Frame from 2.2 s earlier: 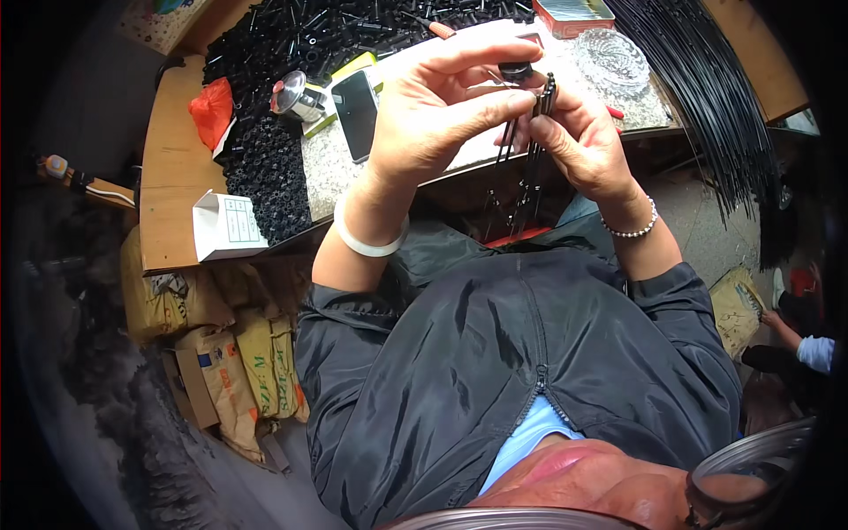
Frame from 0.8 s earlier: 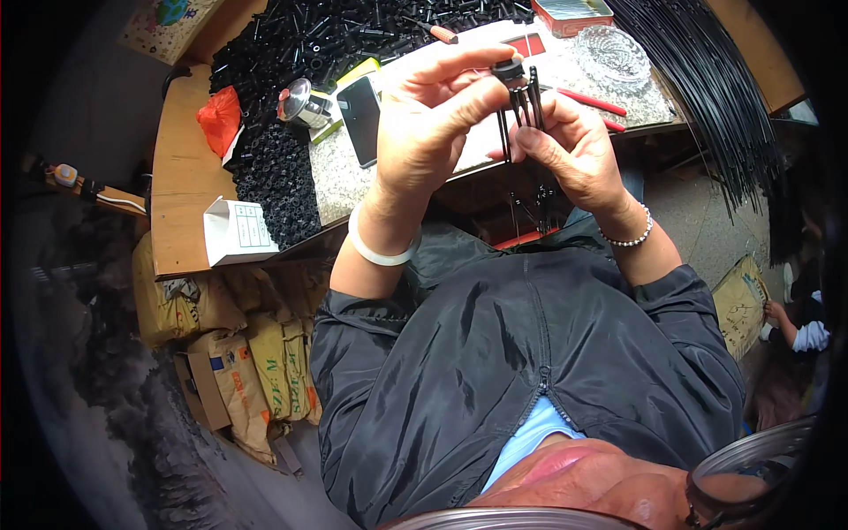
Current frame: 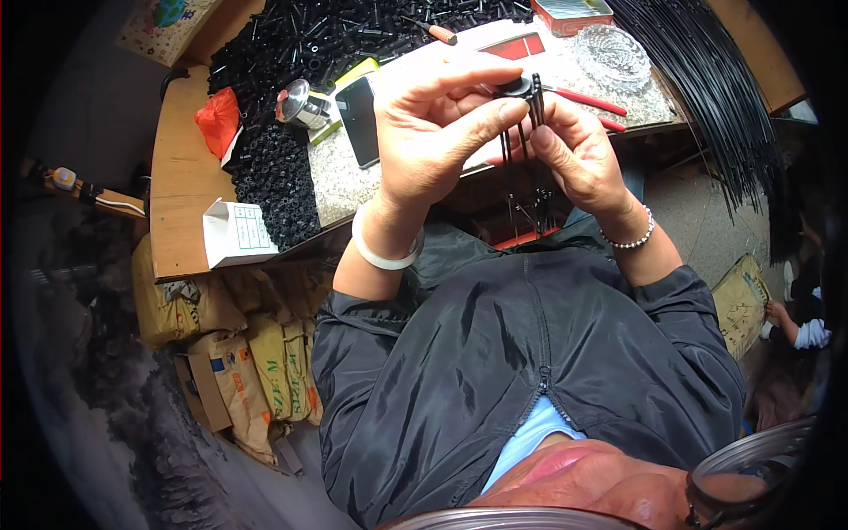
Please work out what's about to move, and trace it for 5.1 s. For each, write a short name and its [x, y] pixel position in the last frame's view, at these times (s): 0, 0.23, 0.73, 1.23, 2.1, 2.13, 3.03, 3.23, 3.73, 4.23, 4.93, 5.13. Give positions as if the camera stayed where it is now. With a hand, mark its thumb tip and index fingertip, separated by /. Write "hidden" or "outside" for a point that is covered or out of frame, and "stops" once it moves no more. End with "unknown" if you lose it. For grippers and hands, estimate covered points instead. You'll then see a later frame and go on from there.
black umbrella rib assembly with round hub: [525, 135] [525, 140] [495, 116] [519, 123] [519, 125] [517, 125] [460, 142] [449, 153] [424, 137] [429, 121] [439, 145] [444, 149]
red-handled pincers: [583, 106] [583, 106] [583, 106] [583, 106] [583, 106] [583, 106] [583, 106] [583, 106] [553, 87] [537, 124] [538, 157] [538, 192]
left hand: [517, 121]/[516, 67] [510, 121]/[510, 74] [470, 103]/[432, 19] [495, 94]/[495, 59] [519, 108]/[512, 35] [521, 107]/[510, 33] [492, 113]/[504, 101] [471, 122]/[479, 95] [442, 103]/[462, 95] [444, 95]/[461, 88] [461, 112]/[482, 105] [474, 114]/[494, 106]
right hand: [535, 135]/[514, 130] [542, 137]/[509, 133] [500, 133]/[498, 145] [495, 140]/[509, 132] [528, 148]/[524, 188] [524, 147]/[515, 174] [503, 158]/[507, 95] [504, 151]/[508, 140] [576, 119]/[577, 108] [583, 149]/[572, 118] [593, 204]/[568, 161] [596, 265]/[566, 226]

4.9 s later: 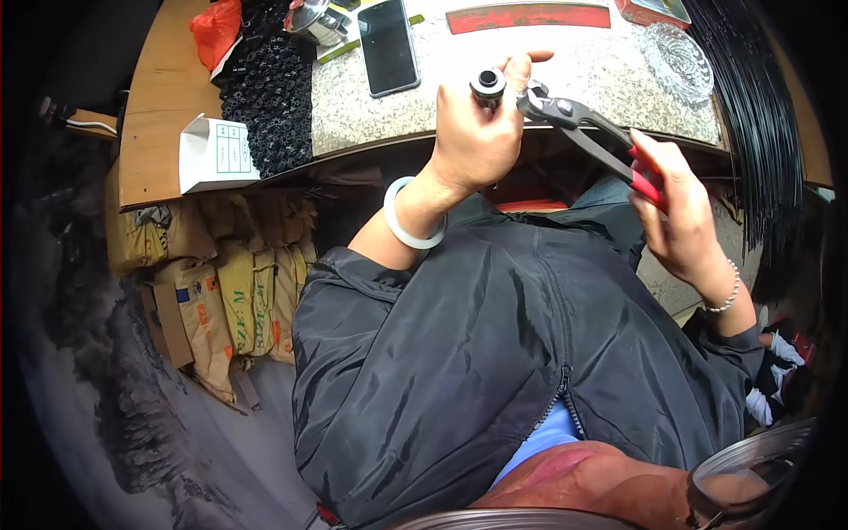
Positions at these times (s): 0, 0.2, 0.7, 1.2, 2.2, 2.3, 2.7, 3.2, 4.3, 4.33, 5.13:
black umbrella rib assembly with round hub: [488, 90] [495, 96] [501, 102] [518, 101] [522, 95] [522, 95] [513, 96] [540, 107] [558, 119] stops
red-handled pincers: [594, 136] [585, 175] [590, 158] [594, 151] [644, 27] [648, 28] [646, 35] [691, 42] [613, 252] stops
left hand: [528, 61]/[549, 61] [547, 68]/[566, 67] [543, 77]/[560, 73] [559, 82]/[576, 85] [560, 72]/[582, 71] [559, 71]/[582, 72] [559, 70]/[572, 65] [584, 85]/[596, 82] [605, 99]/[620, 94] [604, 99]/[619, 94] [613, 124]/[611, 83]
right hand: [636, 206]/[628, 154] [626, 272]/[606, 221] [616, 218]/[595, 150] [611, 186]/[608, 205] [663, 45]/[671, 40] [665, 46]/[675, 44] [666, 52]/[671, 46] [673, 46]/[673, 44] [573, 138]/[597, 128] [574, 133]/[598, 129] [566, 127]/[585, 127]

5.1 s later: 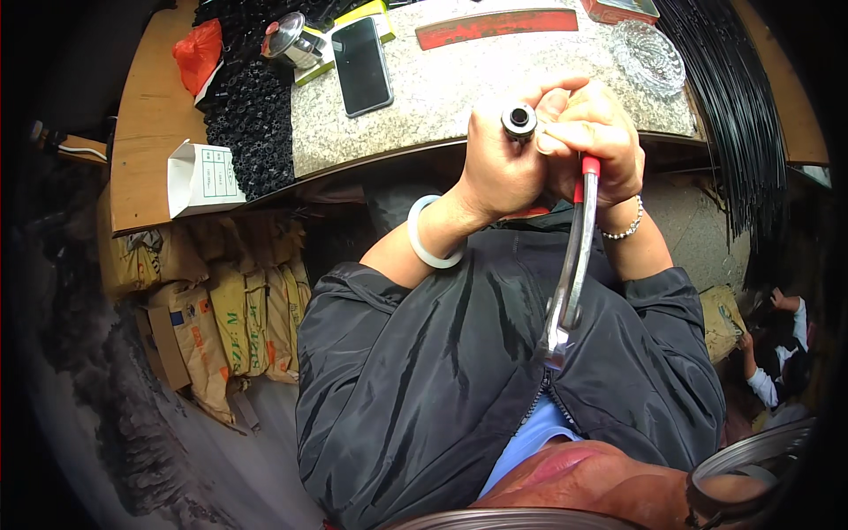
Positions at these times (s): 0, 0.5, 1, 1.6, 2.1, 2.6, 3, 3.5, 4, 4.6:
black umbrella rib assembly with round hub: [519, 125] [479, 92] [478, 78] [461, 71] [446, 36] [549, 78] [241, 279] hidden hidden hidden
red-handled pincers: [578, 252] [585, 50] [586, 123] [572, 115] [585, 75] [584, 70] [606, 89] stops
left hand: [576, 125]/[575, 85] [527, 65]/[548, 54] [518, 55]/[538, 62] [506, 39]/[535, 49] [493, 15]/[515, 11] [527, 154]/[520, 134] [268, 278]/[231, 275] [399, 299]/[368, 293] [428, 208]/[428, 210] [426, 203]/[424, 204]
right hand: [531, 133]/[548, 131] [569, 107]/[559, 70] [624, 177]/[600, 144] [612, 157]/[598, 163] [619, 127]/[603, 100] [591, 109]/[595, 80] [537, 123]/[533, 106] [512, 128]/[507, 114] [700, 86]/[713, 80] [716, 57]/[727, 60]

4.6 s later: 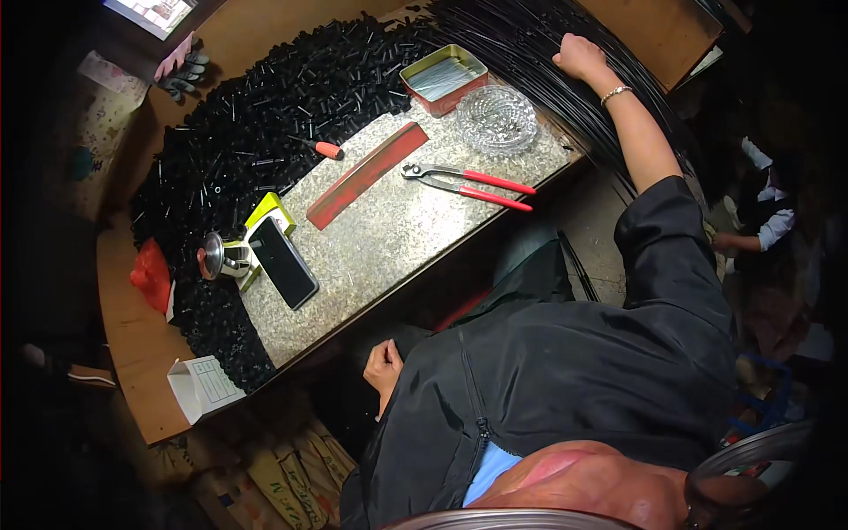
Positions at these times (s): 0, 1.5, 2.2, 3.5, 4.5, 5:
bunch of long black umbrella ribs: hidden [668, 21] [406, 83] [360, 192] [347, 195] [400, 172]
single black umbrella rib: hidden hidden hidden hidden [585, 29] [493, 167]
left hand: [390, 342]/[389, 343] [478, 250]/[459, 207] [444, 87]/[277, 79] [352, 151]/[346, 105] [350, 165]/[349, 114] [416, 157]/[407, 106]
right hand: [558, 55]/[569, 47] [685, 34]/[692, 35] [479, 122]/[479, 91] [584, 217]/[559, 199] [660, 57]/[661, 59] [570, 219]/[550, 209]

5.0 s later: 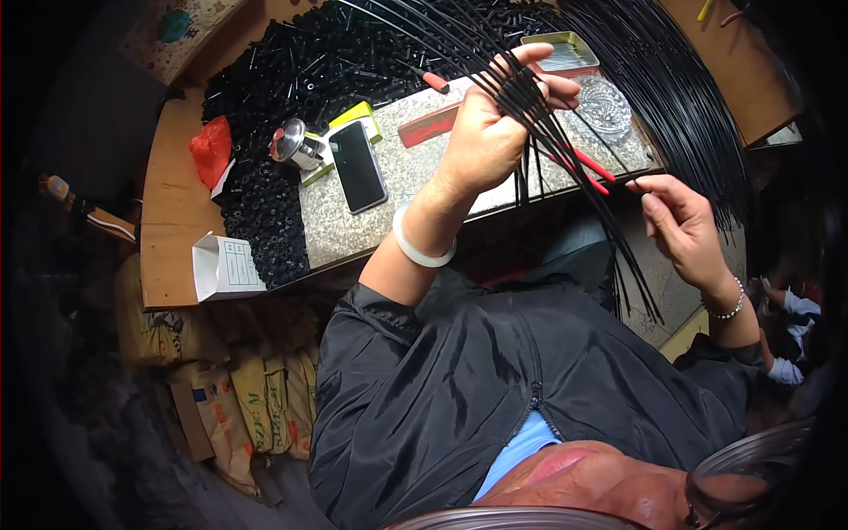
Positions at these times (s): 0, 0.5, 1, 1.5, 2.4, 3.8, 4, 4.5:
bunch of long black umbrella ribs: [525, 101] [505, 123] [486, 128] [479, 180] [491, 209] [493, 214] [492, 214] [483, 195]
left hand: [545, 91]/[544, 53] [518, 114]/[534, 95] [440, 93]/[440, 69] [505, 199]/[514, 181] [501, 221]/[541, 210] [502, 219]/[540, 204] [502, 218]/[540, 204] [503, 224]/[501, 164]
right hand: [647, 199]/[632, 186] [616, 234]/[584, 241] [566, 233]/[558, 233] [518, 231]/[519, 221] [546, 63]/[552, 59] [499, 148]/[482, 139] [487, 147]/[482, 134] [485, 126]/[496, 138]

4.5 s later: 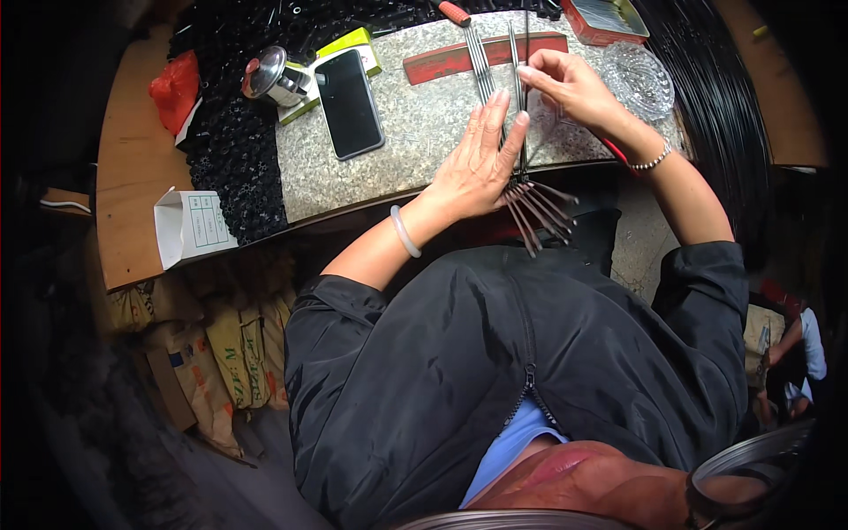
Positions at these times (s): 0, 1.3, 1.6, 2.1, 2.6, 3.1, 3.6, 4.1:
bunch of long black umbrella ribs: [504, 148] [451, 167] [467, 171] [467, 174] [412, 158] [440, 165] [435, 166] [425, 160]
single black umbrella rib: [526, 73] [696, 376] [649, 294] [560, 314] hidden hidden hidden hidden
left hand: [518, 183]/[534, 120] [496, 181]/[515, 140] [501, 174]/[522, 146] [501, 177]/[517, 146] [460, 158]/[458, 132] [475, 163]/[487, 132] [473, 164]/[482, 134] [466, 159]/[471, 129]
right hand: [519, 71]/[527, 87] [742, 373]/[735, 370] [642, 308]/[638, 315] [578, 315]/[578, 317] [573, 317]/[572, 315] [583, 315]/[581, 316] [617, 320]/[615, 320] [584, 311]/[587, 304]

